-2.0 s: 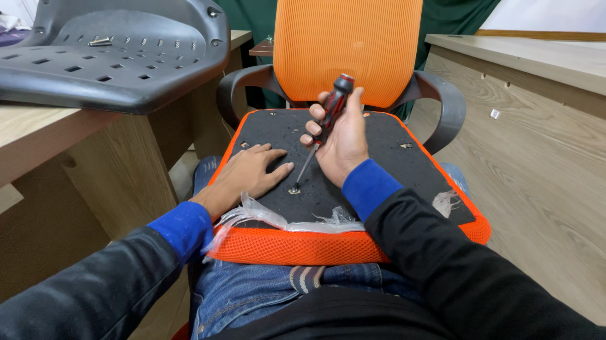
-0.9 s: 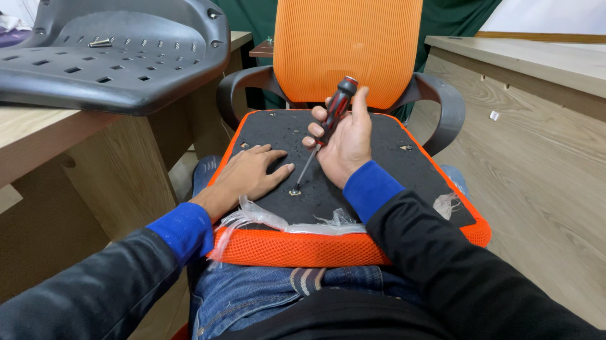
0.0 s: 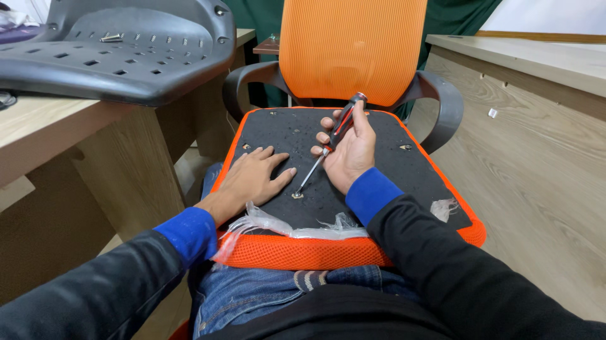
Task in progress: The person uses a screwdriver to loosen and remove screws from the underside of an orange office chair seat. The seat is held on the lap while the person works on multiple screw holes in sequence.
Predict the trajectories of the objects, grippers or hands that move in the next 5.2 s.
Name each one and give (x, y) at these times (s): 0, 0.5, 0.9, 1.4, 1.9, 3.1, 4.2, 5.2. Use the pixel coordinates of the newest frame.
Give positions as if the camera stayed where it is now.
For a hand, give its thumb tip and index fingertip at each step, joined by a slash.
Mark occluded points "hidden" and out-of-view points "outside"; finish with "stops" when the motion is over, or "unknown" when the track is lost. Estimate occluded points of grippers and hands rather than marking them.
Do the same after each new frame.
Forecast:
red and black screwdriver: (332, 143) (330, 138) (328, 134) (338, 140) (341, 138) (323, 131) (316, 128) (325, 131)
right hand: (366, 99)/(338, 115) (364, 90)/(335, 107) (363, 86)/(337, 102) (366, 90)/(345, 95) (368, 92)/(350, 98) (350, 92)/(321, 101) (345, 87)/(315, 101) (360, 90)/(326, 104)

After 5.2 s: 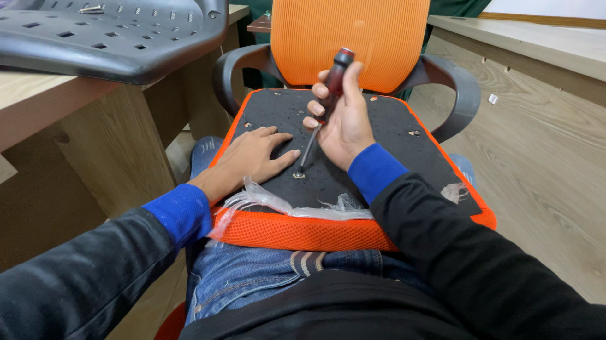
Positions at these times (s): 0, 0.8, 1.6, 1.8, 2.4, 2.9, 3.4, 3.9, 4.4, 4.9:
red and black screwdriver: (325, 110) (322, 109) (328, 112) (327, 111) (409, 102) (435, 134) (433, 135) (465, 86) (443, 79) (444, 79)
orange seat cushion with black underside: (341, 167) (341, 168) (341, 168) (340, 168) (338, 166) (339, 163) (336, 167) (334, 161) (323, 165) (328, 162)
left hand: (296, 156)/(288, 138) (296, 155)/(288, 138) (295, 156)/(288, 138) (295, 156)/(287, 138) (282, 146)/(260, 131) (277, 134)/(248, 120) (272, 135)/(248, 125) (398, 169)/(381, 143) (413, 170)/(405, 151) (418, 173)/(409, 150)
right hand: (363, 65)/(326, 81) (352, 63)/(315, 79) (370, 68)/(328, 83) (366, 66)/(325, 84) (392, 106)/(402, 116) (411, 135)/(425, 143) (410, 137)/(425, 147) (460, 63)/(470, 52) (438, 66)/(461, 29) (441, 67)/(464, 21)

